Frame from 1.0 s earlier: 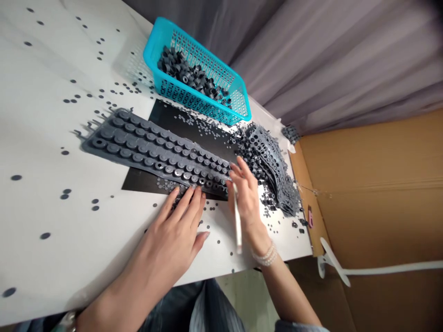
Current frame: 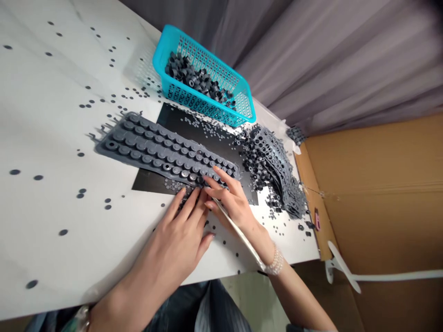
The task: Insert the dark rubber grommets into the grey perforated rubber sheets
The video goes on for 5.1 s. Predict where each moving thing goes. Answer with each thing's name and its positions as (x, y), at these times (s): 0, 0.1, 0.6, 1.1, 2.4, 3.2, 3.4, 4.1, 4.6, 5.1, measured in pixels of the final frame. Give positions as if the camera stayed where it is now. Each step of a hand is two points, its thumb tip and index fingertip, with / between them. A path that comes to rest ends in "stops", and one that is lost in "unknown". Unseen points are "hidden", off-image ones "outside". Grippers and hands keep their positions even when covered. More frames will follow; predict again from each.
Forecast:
white pen-shaped tool: (239, 232) (235, 234) (241, 232) (228, 231) (232, 231) (222, 225) (248, 217) (227, 230) (223, 227) (233, 229)
left hand: (214, 225)/(209, 204) (213, 225)/(209, 204) (214, 226)/(209, 201) (216, 226)/(210, 200) (206, 221)/(202, 196) (205, 221)/(199, 193) (206, 221)/(200, 193) (206, 221)/(198, 199) stops
right hand: (208, 202)/(202, 194) (205, 201)/(200, 196) (213, 198)/(208, 192) (211, 192)/(201, 187) (202, 199)/(195, 190) (204, 192)/(197, 184) (221, 183)/(214, 173) (198, 205)/(193, 195) (200, 197)/(193, 190) (201, 204)/(196, 197)

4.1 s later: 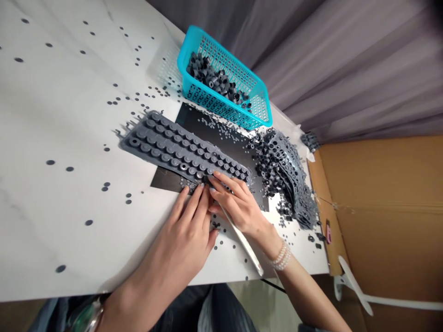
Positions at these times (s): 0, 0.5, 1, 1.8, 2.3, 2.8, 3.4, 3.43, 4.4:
white pen-shaped tool: (239, 235) (236, 232) (246, 235) (251, 214) (243, 226) (256, 204) (250, 218) (253, 222) (233, 232)
left hand: (217, 223)/(210, 200) (218, 224)/(211, 198) (218, 226)/(210, 200) (219, 227)/(212, 195) (218, 226)/(210, 201) (223, 231)/(213, 195) (218, 219)/(208, 193) (219, 220)/(210, 195) (217, 218)/(205, 188)
right hand: (211, 206)/(207, 196) (213, 198)/(206, 191) (214, 206)/(209, 198) (224, 185)/(220, 175) (206, 197)/(201, 189) (233, 176)/(226, 166) (223, 191)/(218, 178) (223, 192)/(216, 181) (211, 199)/(203, 192)

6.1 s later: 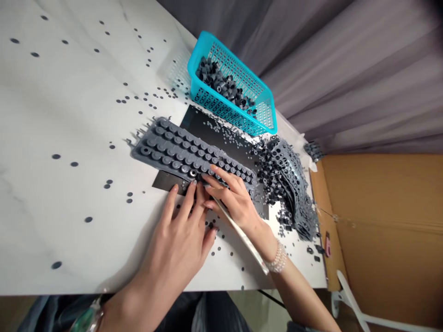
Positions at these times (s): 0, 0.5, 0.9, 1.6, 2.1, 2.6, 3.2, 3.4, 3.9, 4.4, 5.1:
white pen-shaped tool: (241, 234) (228, 228) (254, 221) (236, 232) (250, 206) (233, 220) (217, 200) (227, 174) (223, 220) (216, 220) (216, 212)
left hand: (215, 221)/(206, 196) (215, 221)/(207, 194) (215, 221)/(207, 190) (215, 222)/(206, 195) (214, 221)/(207, 189) (216, 220)/(208, 196) (215, 219)/(207, 191) (218, 222)/(208, 191) (188, 215)/(183, 184) (190, 216)/(184, 190) (192, 222)/(185, 191)
right hand: (206, 202)/(204, 193) (205, 194)/(199, 191) (224, 187)/(217, 176) (206, 198)/(202, 194) (226, 174)/(220, 164) (194, 196)/(189, 188) (194, 166)/(184, 164) (196, 145)/(187, 138) (185, 195)/(181, 184) (184, 188)/(178, 184) (180, 186)/(172, 179)

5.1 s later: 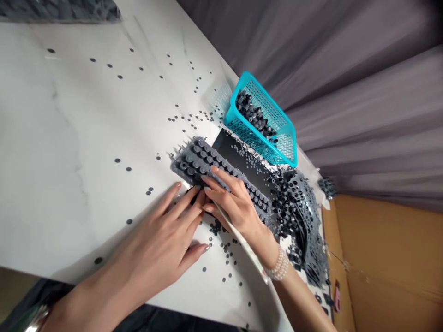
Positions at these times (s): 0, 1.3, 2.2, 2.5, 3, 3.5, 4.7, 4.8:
white pen-shaped tool: (239, 238) (235, 228) (289, 198) (309, 281) (283, 285) (265, 265) (299, 253) (289, 268)
left hand: (209, 241)/(205, 207) (211, 244)/(204, 207) (205, 239)/(213, 195) unknown
right hand: (207, 204)/(201, 196) (199, 200)/(193, 189) (265, 160)/(257, 148) (281, 236)/(276, 226) (261, 241)/(260, 232) (267, 228)/(261, 222) (284, 217)/(281, 209) (269, 224)/(266, 218)

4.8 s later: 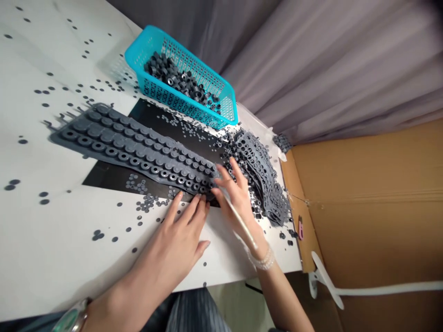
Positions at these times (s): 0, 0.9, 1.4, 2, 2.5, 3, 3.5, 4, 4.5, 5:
white pen-shaped tool: (239, 219) (237, 203) (224, 221) (230, 179) (218, 221) (212, 197) (217, 219) (206, 217) (204, 196) (231, 185)
left hand: (211, 232)/(209, 204) (212, 233)/(210, 204) (212, 235)/(207, 207) (213, 237)/(211, 204) (191, 224)/(188, 199) (193, 225)/(190, 194) (194, 226)/(191, 199) (194, 226)/(190, 199) (194, 225)/(193, 195) (186, 223)/(189, 196)
right hand: (217, 186)/(213, 180) (219, 175)/(215, 166) (198, 193)/(194, 189) (212, 153)/(208, 145) (189, 193)/(187, 187) (203, 165)/(197, 162) (187, 191)/(183, 185) (182, 185)/(177, 183) (193, 157)/(186, 155) (205, 159)/(201, 153)

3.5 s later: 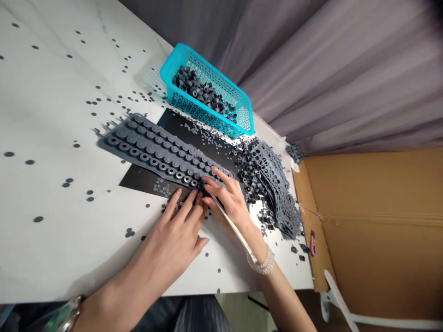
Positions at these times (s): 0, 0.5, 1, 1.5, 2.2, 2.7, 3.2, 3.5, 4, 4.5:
white pen-shaped tool: (234, 228) (223, 224) (221, 203) (248, 195) (222, 221) (239, 191) (220, 226) (207, 221) (222, 219) (214, 222)
left hand: (208, 232)/(206, 205) (209, 232)/(206, 205) (209, 231)/(208, 201) (203, 229)/(206, 202) (188, 215)/(185, 189) (186, 216)/(187, 187) (186, 216)/(186, 189) (186, 216)/(186, 189) (187, 216)/(186, 192) (188, 217)/(185, 195)
right hand: (206, 198)/(202, 191) (200, 191)/(196, 188) (213, 165)/(205, 162) (224, 168)/(219, 161) (194, 191)/(191, 185) (222, 162)/(218, 154) (195, 195)/(193, 189) (192, 186)/(189, 183) (194, 185)/(190, 181) (186, 189)/(184, 186)

